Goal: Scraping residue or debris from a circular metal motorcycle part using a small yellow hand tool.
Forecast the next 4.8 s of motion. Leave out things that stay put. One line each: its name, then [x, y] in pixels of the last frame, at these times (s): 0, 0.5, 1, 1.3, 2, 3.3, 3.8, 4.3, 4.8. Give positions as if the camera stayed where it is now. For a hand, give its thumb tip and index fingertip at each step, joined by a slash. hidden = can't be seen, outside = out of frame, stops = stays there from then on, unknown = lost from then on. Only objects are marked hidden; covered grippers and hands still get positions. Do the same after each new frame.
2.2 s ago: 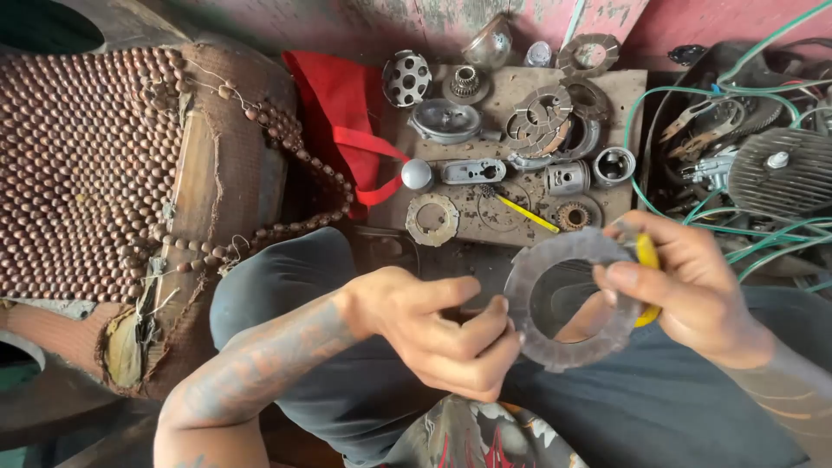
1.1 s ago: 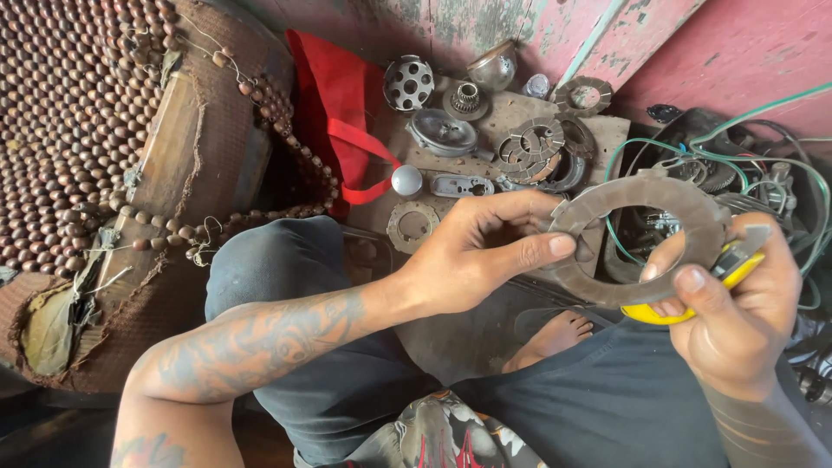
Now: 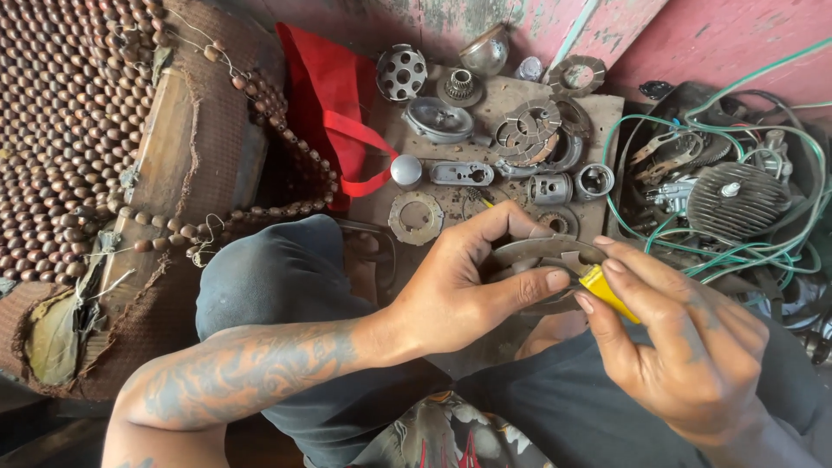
metal clutch plate ring: [546, 269] [544, 257] [537, 255] [535, 257] [531, 254] [524, 234] [514, 231] stops
yellow utility knife: [605, 287] [585, 272] [573, 265] [569, 268] [565, 265] [553, 242] [543, 238] stops
left hand: [559, 278]/[546, 260] [564, 258]/[530, 263] [555, 249]/[510, 262] [553, 255]/[529, 253] [549, 252]/[528, 251] [534, 231]/[502, 242] [525, 226]/[508, 225] [525, 229]/[510, 228] [528, 226]/[502, 234]
right hand: [587, 291]/[611, 270] [583, 286]/[598, 257] [566, 275]/[588, 252] [566, 278]/[582, 255] [562, 277]/[578, 251] [547, 252]/[568, 229] [538, 247]/[557, 227] stops

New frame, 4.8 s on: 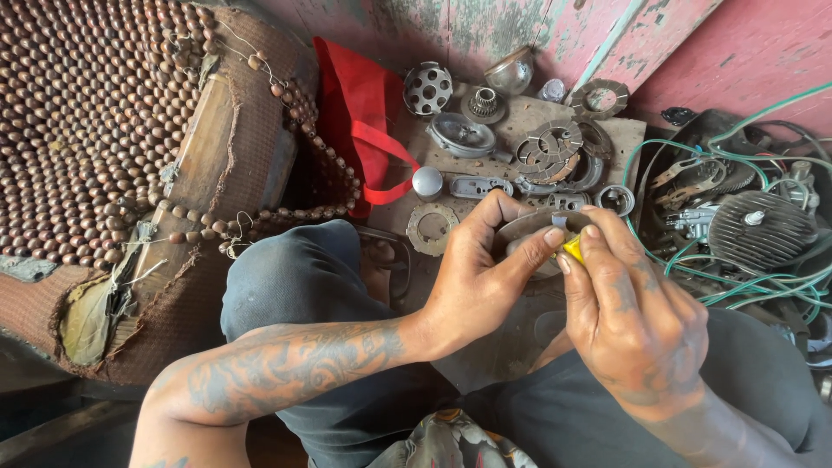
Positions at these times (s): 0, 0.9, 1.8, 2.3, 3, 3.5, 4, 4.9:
yellow utility knife: [573, 247] [586, 263] [569, 246] [571, 248] [570, 258] [572, 259] [570, 261] [579, 268]
left hand: [556, 235]/[530, 241] [562, 237]/[551, 232] [550, 229]/[542, 237] [552, 231]/[540, 243] [547, 237]/[536, 242] [548, 236]/[534, 245] [548, 240]/[538, 249] [555, 244]/[531, 253]
right hand: [572, 256]/[589, 233] [571, 256]/[591, 238] [565, 254]/[576, 227] [567, 256]/[576, 231] [562, 259]/[571, 235] [562, 256]/[571, 236] [564, 262]/[571, 237] [569, 268]/[576, 245]

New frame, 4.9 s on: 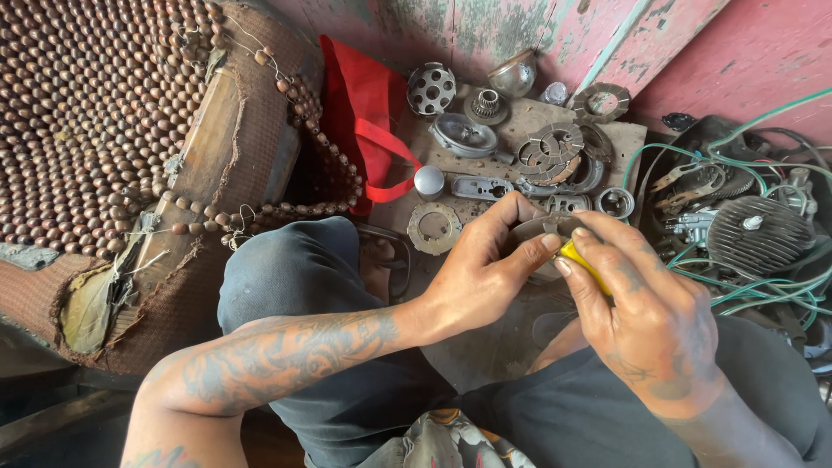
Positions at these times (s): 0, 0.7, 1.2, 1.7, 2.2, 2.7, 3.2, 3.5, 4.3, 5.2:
metal clutch plate ring: [550, 244] [551, 242] [545, 241] [546, 241] [546, 244] [547, 244] [548, 245] [548, 246] [555, 239] [620, 268]
yellow utility knife: [578, 261] [580, 255] [575, 253] [577, 252] [577, 256] [583, 258] [584, 255] [582, 256] [643, 295] [722, 290]
left hand: [555, 237]/[531, 246] [558, 232]/[540, 241] [552, 230]/[534, 243] [553, 230]/[534, 243] [553, 235]/[539, 246] [553, 233]/[538, 244] [558, 227]/[533, 242] [555, 229]/[528, 246] [548, 208]/[523, 226] [589, 239]/[612, 226]
right hand: [568, 261]/[576, 239] [572, 251]/[578, 231] [569, 251]/[575, 229] [566, 251]/[576, 230] [567, 253]/[576, 235] [569, 253]/[574, 235] [572, 249]/[580, 229] [569, 250]/[579, 231] [647, 219]/[623, 241] [674, 258]/[697, 232]

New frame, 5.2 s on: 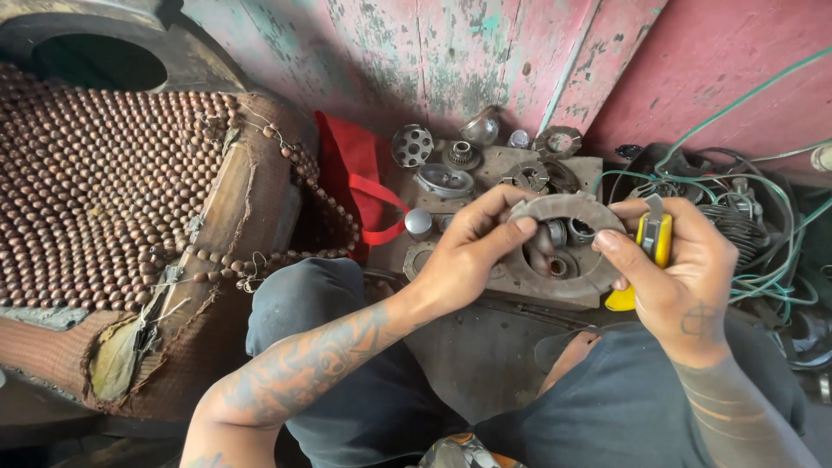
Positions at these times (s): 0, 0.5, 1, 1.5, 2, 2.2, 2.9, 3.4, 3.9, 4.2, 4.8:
metal clutch plate ring: [564, 246] [530, 246] [525, 236] [522, 238] [514, 239] stops
yellow utility knife: [646, 254] [619, 263] [576, 255] [566, 257] [560, 255] stops
left hand: [530, 221]/[548, 212] [525, 232]/[536, 221] [533, 236]/[532, 223] [532, 232]/[526, 235] [528, 228]/[506, 244] [527, 228]/[515, 240] stops
right hand: [605, 234]/[619, 213] [594, 256]/[588, 205] [559, 257]/[586, 239] [553, 253]/[569, 242] [547, 253]/[564, 238] stops

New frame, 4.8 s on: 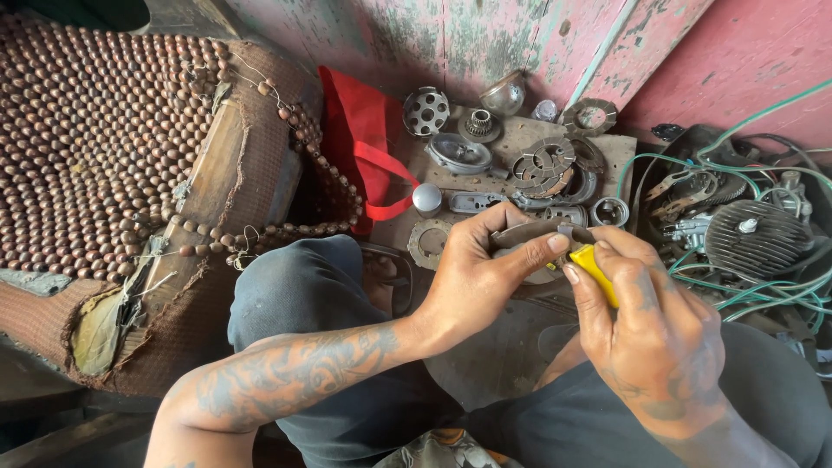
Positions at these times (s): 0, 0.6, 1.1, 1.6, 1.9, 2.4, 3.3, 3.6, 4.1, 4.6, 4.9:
metal clutch plate ring: [543, 248] [544, 245] [544, 245] [547, 246] [550, 248] [556, 261] [568, 264] stops
yellow utility knife: [591, 269] [597, 267] [599, 269] [596, 270] [600, 270] [602, 277] stops
left hand: [560, 240]/[547, 249] [565, 235]/[519, 254] [566, 236]/[526, 250] [563, 238]/[541, 244] [569, 236]/[528, 252] [571, 247]/[553, 249] [581, 250]/[543, 269] [582, 253]/[552, 270] [579, 254]/[567, 261] [581, 253]/[546, 269] [581, 256]/[552, 270]
right hand: [578, 268]/[603, 252] [584, 261]/[611, 251] [585, 264]/[611, 255] [580, 263]/[605, 254] [584, 261]/[614, 254] [584, 270]/[611, 256] [592, 276]/[612, 262] [593, 279]/[613, 261] [592, 277]/[613, 261] [597, 274]/[616, 262] [598, 282]/[612, 263]

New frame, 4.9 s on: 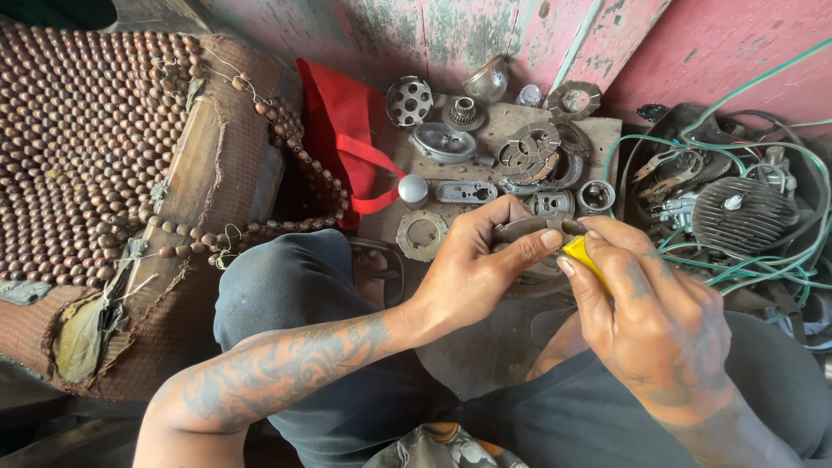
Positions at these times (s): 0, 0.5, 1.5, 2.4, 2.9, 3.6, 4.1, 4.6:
metal clutch plate ring: [542, 244] [543, 244] [546, 242] [543, 243] [545, 238] [551, 233] [567, 246] [572, 276]
yellow utility knife: [582, 256] [584, 256] [578, 253] [578, 251] [578, 244] [649, 323] [666, 301] [692, 276]
left hand: [555, 234]/[528, 251] [555, 234]/[530, 251] [556, 236]/[544, 248] [552, 231]/[532, 250] [554, 224]/[521, 247] [514, 197]/[497, 215] [512, 204]/[519, 223] [520, 255]/[534, 228]
right hand: [574, 261]/[588, 240] [571, 260]/[591, 239] [570, 260]/[590, 244] [565, 252]/[587, 241] [568, 251]/[588, 234] [634, 262]/[626, 298] [615, 282]/[630, 292] [637, 256]/[639, 265]

